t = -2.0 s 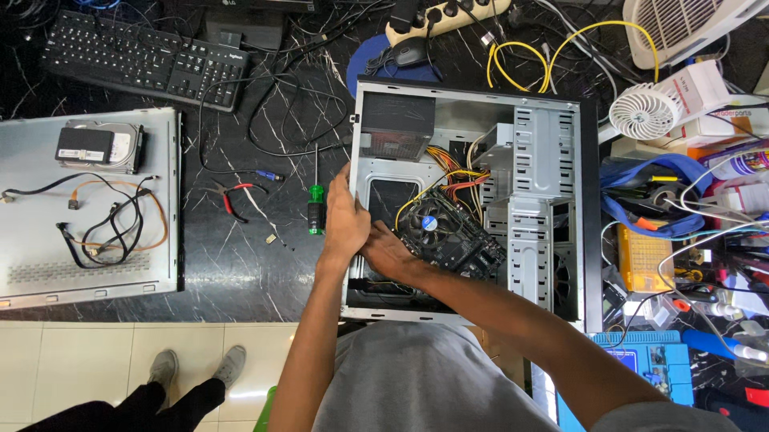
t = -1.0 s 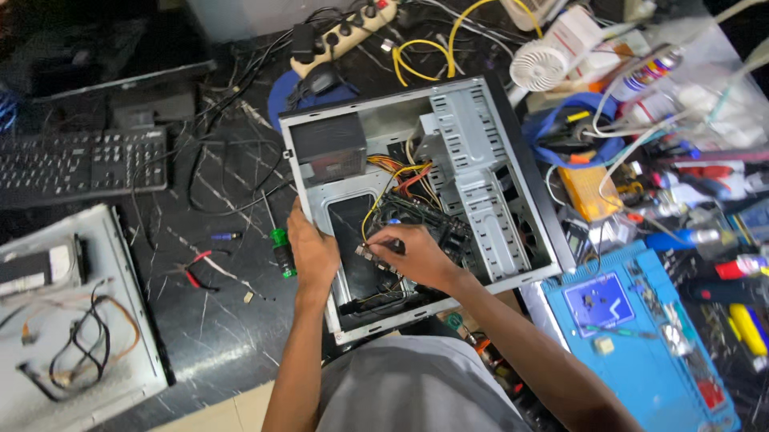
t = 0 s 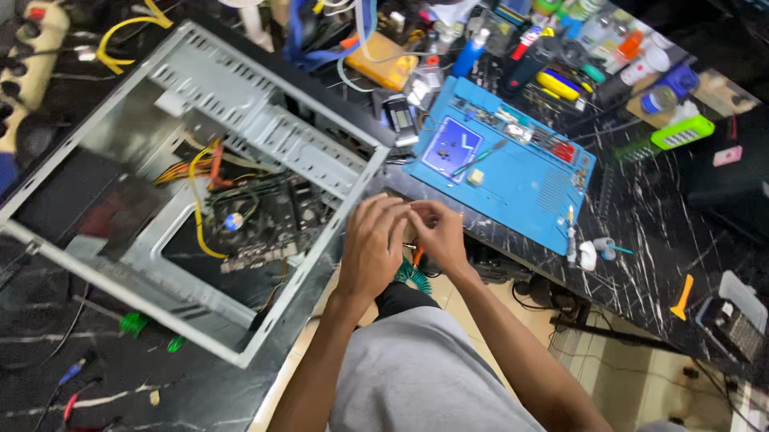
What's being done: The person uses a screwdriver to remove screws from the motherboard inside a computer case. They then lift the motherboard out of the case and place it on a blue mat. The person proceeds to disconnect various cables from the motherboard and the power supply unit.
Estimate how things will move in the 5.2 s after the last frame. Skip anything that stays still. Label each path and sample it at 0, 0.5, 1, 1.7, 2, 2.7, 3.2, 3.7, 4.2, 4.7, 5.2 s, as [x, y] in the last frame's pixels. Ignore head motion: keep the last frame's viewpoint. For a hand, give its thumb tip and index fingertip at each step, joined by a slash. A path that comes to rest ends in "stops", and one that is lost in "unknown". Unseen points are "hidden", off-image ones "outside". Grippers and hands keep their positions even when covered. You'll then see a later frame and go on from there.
left hand: [405, 217]/[408, 208] [452, 222]/[451, 215] [457, 189]/[451, 172] [246, 198]/[249, 187] [207, 215]/[212, 211] [166, 279]/[88, 308] [171, 286]/[110, 298] [166, 286]/[110, 298] [166, 285]/[115, 296] [163, 286]/[112, 297] [160, 286]/[110, 295]
right hand: [406, 213]/[406, 205] [452, 188]/[453, 185] [452, 175]/[451, 172] [263, 187]/[260, 194] [193, 202]/[189, 203] [135, 245]/[143, 244] [151, 248]/[153, 248] [155, 243]/[153, 249] [164, 242]/[160, 246] [162, 237]/[157, 242] [157, 239]/[153, 245]

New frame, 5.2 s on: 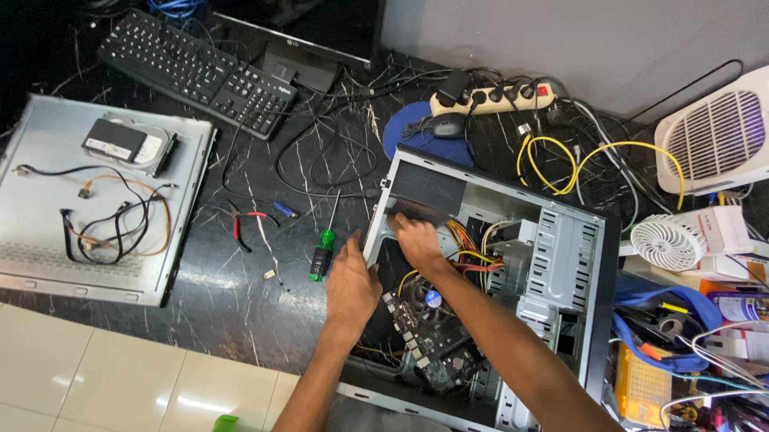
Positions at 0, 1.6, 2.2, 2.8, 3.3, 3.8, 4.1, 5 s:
left hand: [374, 268]/[358, 234] [383, 260]/[364, 231] [382, 261]/[370, 228] stops
right hand: [401, 231]/[395, 228] [397, 226]/[395, 219] [410, 229]/[392, 215] [412, 223]/[399, 214] [404, 220]/[394, 214] [413, 230]/[399, 211] [405, 222]/[396, 218] [395, 224]/[397, 218]

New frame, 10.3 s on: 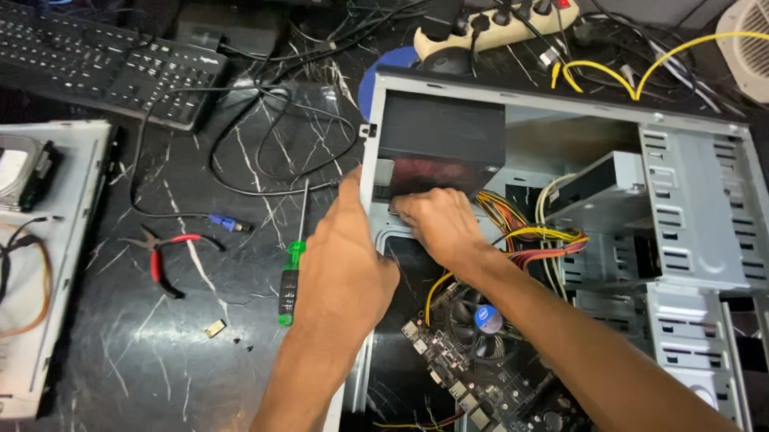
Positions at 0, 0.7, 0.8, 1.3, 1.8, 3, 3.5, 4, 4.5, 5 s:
right hand: [415, 219]/[410, 218] [410, 214]/[408, 218] [415, 219]/[409, 217] [411, 213]/[407, 216] [410, 215]/[404, 214] [408, 212]/[401, 213] [404, 217]/[396, 215] [392, 218]/[390, 215] [395, 218]/[383, 211] [394, 217]/[389, 215]

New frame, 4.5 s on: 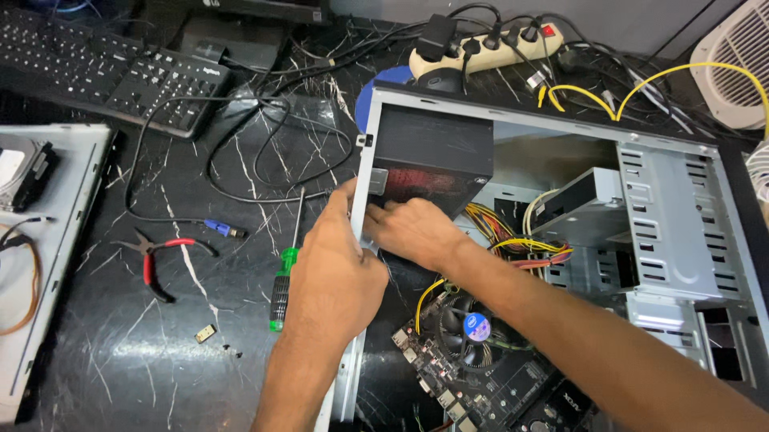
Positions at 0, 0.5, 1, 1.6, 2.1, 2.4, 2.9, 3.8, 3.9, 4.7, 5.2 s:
left hand: [353, 266]/[365, 184] [353, 266]/[366, 188] [352, 266]/[365, 189] [353, 265]/[364, 186] [355, 261]/[365, 187] [355, 262]/[364, 187] [358, 260]/[363, 183] outside outside outside outside
right hand: [385, 230]/[374, 223] [385, 229]/[380, 227] [388, 226]/[375, 223] [387, 228]/[371, 222] [390, 229]/[378, 224] [388, 229]/[377, 223] [391, 228]/[382, 225] outside outside outside outside

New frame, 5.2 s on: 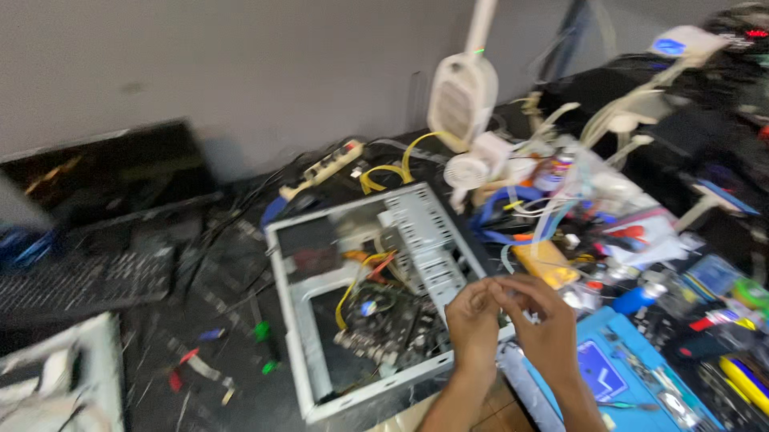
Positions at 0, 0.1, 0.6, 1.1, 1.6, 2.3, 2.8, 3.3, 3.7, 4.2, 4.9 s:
black motherboard with CPU fan: [390, 322] [390, 322] [390, 322] [390, 322] [398, 330] [395, 334] [361, 317] [345, 319] [358, 307] stops
left hand: [498, 286]/[498, 282] [466, 284]/[470, 273] [392, 281]/[396, 278] [385, 299]/[354, 274] [400, 320]/[360, 286] [400, 329]/[366, 301] [362, 314]/[348, 280] [347, 314]/[341, 284] [355, 305]/[352, 278] [351, 298]/[352, 272] [354, 270]/[351, 263]
right hand: [500, 293]/[497, 285] [464, 287]/[459, 280] [400, 285]/[389, 276] [407, 290]/[402, 285] [403, 280]/[399, 275] [412, 291]/[405, 287] [415, 299]/[404, 293] [405, 319]/[399, 320] [413, 331]/[405, 330] [396, 334]/[392, 332] [384, 339]/[383, 341]

